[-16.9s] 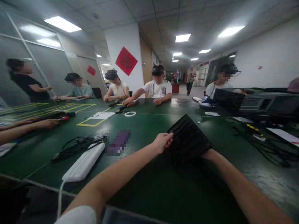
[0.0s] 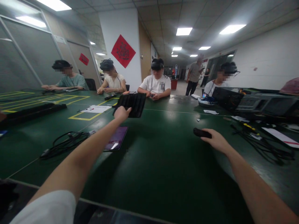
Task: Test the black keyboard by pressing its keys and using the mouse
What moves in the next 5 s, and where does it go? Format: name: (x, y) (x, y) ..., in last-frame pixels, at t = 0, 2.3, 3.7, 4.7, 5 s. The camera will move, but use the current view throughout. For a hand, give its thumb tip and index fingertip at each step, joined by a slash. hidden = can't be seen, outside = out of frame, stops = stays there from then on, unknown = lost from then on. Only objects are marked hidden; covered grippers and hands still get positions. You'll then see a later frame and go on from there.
small black keyboard: (131, 105) (192, 139) (192, 138) (116, 119) (117, 118)
black computer mouse: (202, 133) hidden hidden (206, 136) (207, 136)
left hand: (131, 109)/(125, 113) (179, 138)/(177, 139) (182, 141)/(176, 136) (121, 119)/(114, 118) (121, 120)/(115, 120)

